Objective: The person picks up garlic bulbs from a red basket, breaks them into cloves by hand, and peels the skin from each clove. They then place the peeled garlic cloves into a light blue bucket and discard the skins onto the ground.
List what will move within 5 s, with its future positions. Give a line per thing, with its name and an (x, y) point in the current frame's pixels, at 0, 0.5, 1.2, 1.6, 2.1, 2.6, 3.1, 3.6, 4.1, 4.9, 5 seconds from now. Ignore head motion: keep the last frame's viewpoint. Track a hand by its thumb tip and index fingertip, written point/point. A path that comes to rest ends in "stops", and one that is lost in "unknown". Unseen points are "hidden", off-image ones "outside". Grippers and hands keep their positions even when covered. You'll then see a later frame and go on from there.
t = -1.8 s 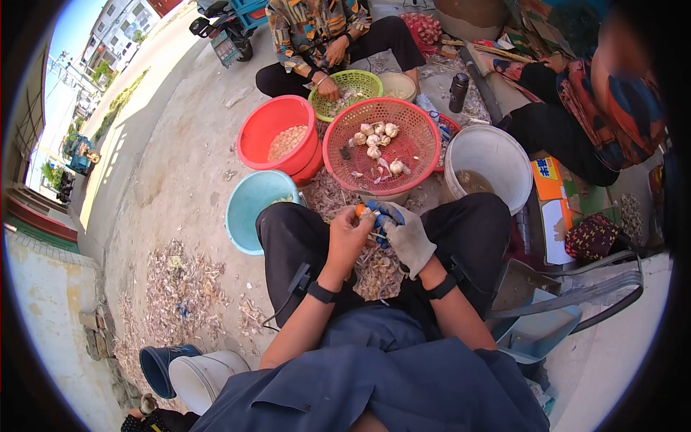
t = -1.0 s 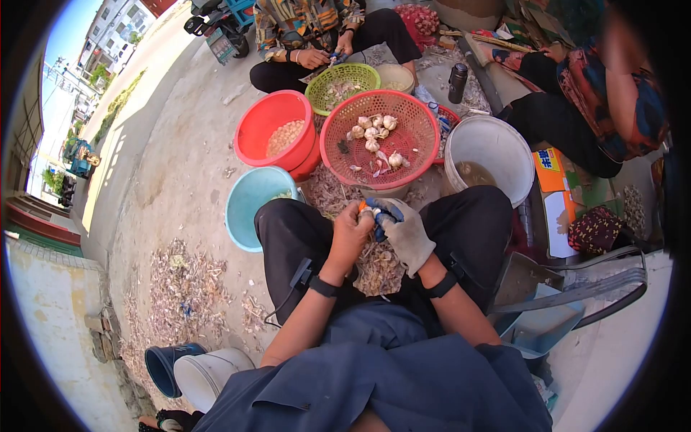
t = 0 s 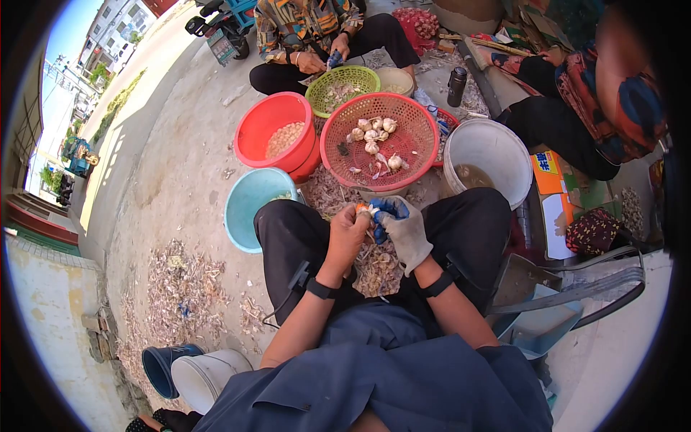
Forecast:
small orange-handled knife: (360, 206) (358, 209) (360, 203) (349, 196) (376, 219) (354, 206) (360, 201) (353, 193) hidden hidden hidden
partly split garlic piece: (370, 211) (369, 213) (369, 206) (359, 200) hidden hidden hidden hidden hidden hidden hidden
garlic bulb with long stem: (371, 147) (371, 147) (371, 147) (371, 147) (371, 147) (371, 146) (370, 145) (358, 148) (357, 213) stops
left hand: (367, 212)/(372, 215) (365, 214)/(370, 218) (366, 207)/(371, 210) (354, 203)/(361, 199) (378, 221)/(381, 217) (369, 216)/(360, 207) (365, 208)/(362, 204) (357, 194)/(361, 195) (340, 199)/(358, 210) (353, 211)/(363, 222) (352, 210)/(361, 219)
right hand: (377, 213)/(375, 206) (377, 213)/(373, 206) (378, 208)/(372, 199) (393, 188)/(390, 182) (341, 164)/(340, 159) (326, 138)/(325, 135) (359, 148)/(372, 148) (352, 153)/(356, 140) (359, 219)/(353, 192) (367, 221)/(364, 212) (367, 218)/(364, 209)

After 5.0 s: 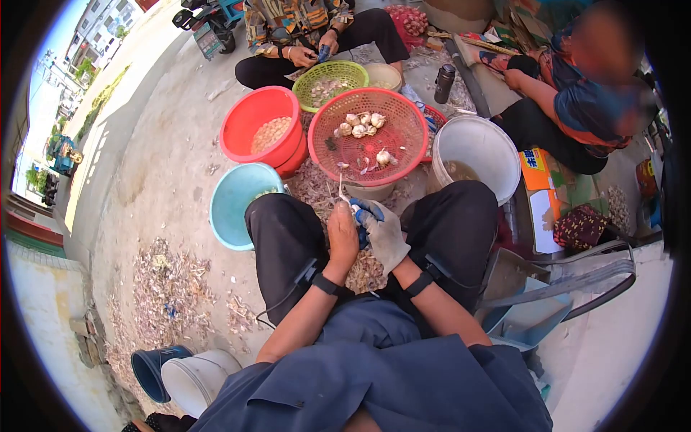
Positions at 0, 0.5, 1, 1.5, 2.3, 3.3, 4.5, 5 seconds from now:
left hand: (344, 205)/(352, 214) (344, 193)/(360, 204) (341, 195)/(354, 207) (343, 200)/(351, 209) (327, 197)/(347, 207) (337, 201)/(350, 212) (336, 204)/(348, 213) (339, 198)/(347, 202)
right hand: (359, 213)/(356, 204) (374, 193)/(362, 192) (357, 201)/(354, 195) (368, 196)/(360, 198) (375, 193)/(367, 190) (352, 215)/(353, 203) (366, 202)/(359, 194) (352, 207)/(353, 202)

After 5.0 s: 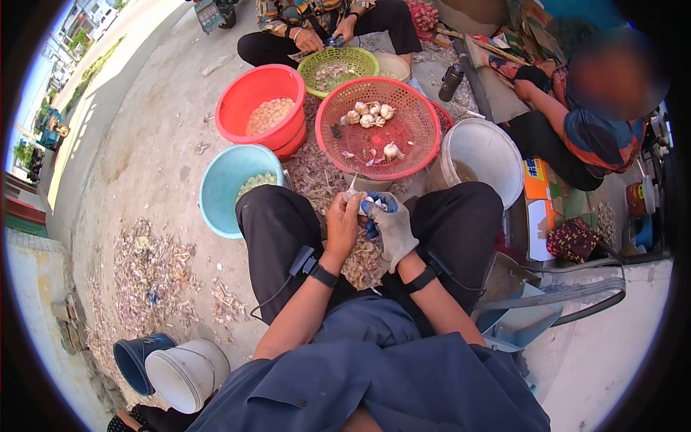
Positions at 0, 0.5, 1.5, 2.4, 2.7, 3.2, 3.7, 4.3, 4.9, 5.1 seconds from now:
garlic bulb with long stem: (363, 206) (365, 215) (348, 204) (368, 201) (372, 200) (363, 193) (374, 207) stops
left hand: (355, 193)/(361, 198) (361, 198)/(364, 206) (335, 190)/(348, 199) (357, 188)/(368, 199) (363, 187)/(373, 199) (350, 182)/(358, 189) (372, 194)/(371, 200) (369, 188)/(382, 204) (362, 187)/(365, 208) (363, 186)/(365, 207)
right hand: (368, 203)/(367, 198) (371, 205)/(367, 200) (389, 188)/(384, 179) (357, 51)/(352, 52) (368, 67)/(366, 70) (396, 168)/(390, 165) (383, 204)/(377, 194) (388, 209)/(383, 198) (381, 207)/(379, 202) (381, 202)/(378, 200)

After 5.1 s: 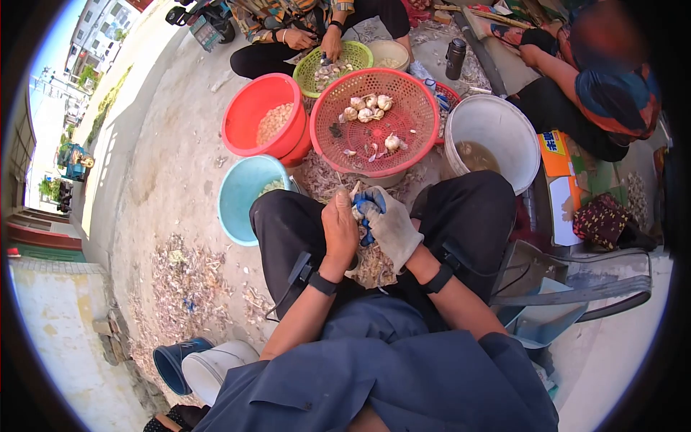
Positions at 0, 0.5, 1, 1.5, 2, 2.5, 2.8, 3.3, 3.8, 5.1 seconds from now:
garlic bulb with long stem: (358, 210) (363, 209) (355, 206) (359, 209) (360, 212) (355, 206) (348, 202) (345, 204) (353, 212) (345, 215)
left hand: (342, 190)/(351, 209) (348, 190)/(365, 203) (339, 192)/(347, 199) (356, 198)/(359, 207) (351, 198)/(361, 208) (339, 195)/(352, 203) (331, 193)/(345, 198) (333, 196)/(342, 208) (344, 201)/(353, 210) (337, 198)/(348, 215)
right hand: (361, 205)/(362, 203) (382, 191)/(373, 197) (361, 208)/(357, 203) (366, 211)/(362, 202) (367, 205)/(363, 205) (362, 199)/(353, 197) (356, 195)/(344, 196) (348, 203)/(347, 196) (354, 220)/(350, 205) (347, 221)/(346, 207)

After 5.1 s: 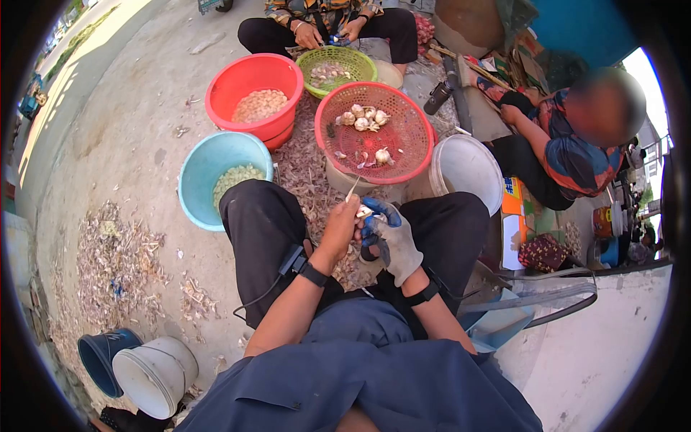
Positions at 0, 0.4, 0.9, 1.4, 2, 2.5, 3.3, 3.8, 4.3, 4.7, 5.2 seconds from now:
small orange-handled knife: hidden hidden hidden hidden hidden hidden hidden (376, 210) (367, 186) stops
garlic bulb with long stem: (364, 212) (367, 212) (367, 212) (353, 200) (344, 201) (339, 188) (366, 218) hidden hidden hidden hidden
white garlic bulb: (382, 156) (382, 156) (382, 156) (382, 156) (382, 156) (382, 156) (382, 156) (381, 154) (381, 149) (373, 199) (367, 214)
left hand: (355, 194)/(361, 213) (359, 197)/(367, 214) (357, 196)/(363, 213) (341, 189)/(347, 204) (341, 191)/(346, 199) (335, 184)/(341, 195) (368, 220)/(360, 214) (383, 216)/(377, 213) (372, 188)/(374, 190) (362, 187)/(375, 186) (367, 196)/(375, 212)
right hand: (373, 217)/(367, 204) (382, 206)/(370, 205) (388, 207)/(373, 205) (384, 210)/(370, 204) (354, 201)/(352, 196) (366, 159)/(362, 155) (370, 60)/(371, 58) (382, 152)/(386, 150) (385, 152)/(389, 139) (376, 206)/(386, 179) (385, 213)/(379, 205)

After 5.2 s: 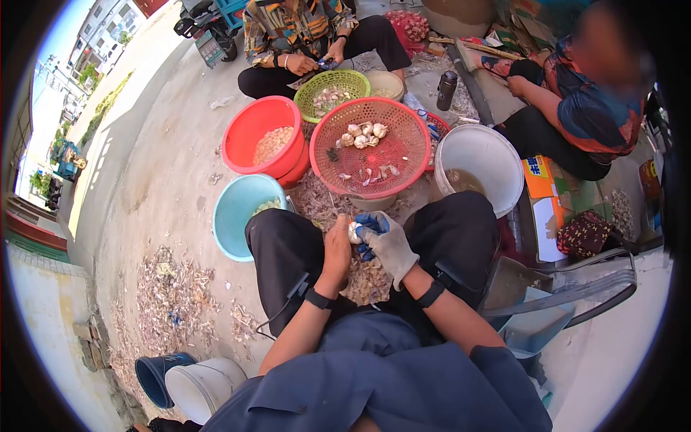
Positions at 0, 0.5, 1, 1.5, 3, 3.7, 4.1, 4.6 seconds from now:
small orange-handled knife: (349, 207) (353, 208) (357, 210) (336, 213) hidden hidden hidden hidden
white garlic bulb: (354, 231) (356, 229) (362, 223) (345, 223) (352, 223) (348, 235) (358, 238) (361, 247)
left hand: (342, 216)/(359, 229) (344, 213)/(358, 228) (344, 206)/(361, 217) (324, 209)/(346, 218) (335, 209)/(349, 214) (336, 215)/(351, 232) (345, 219)/(357, 240) (352, 226)/(359, 246)
right hand: (361, 229)/(359, 221) (363, 231)/(363, 218) (376, 208)/(367, 211) (359, 209)/(353, 209) (354, 226)/(358, 218) (351, 240)/(350, 228) (359, 238)/(360, 234) (362, 250)/(364, 244)

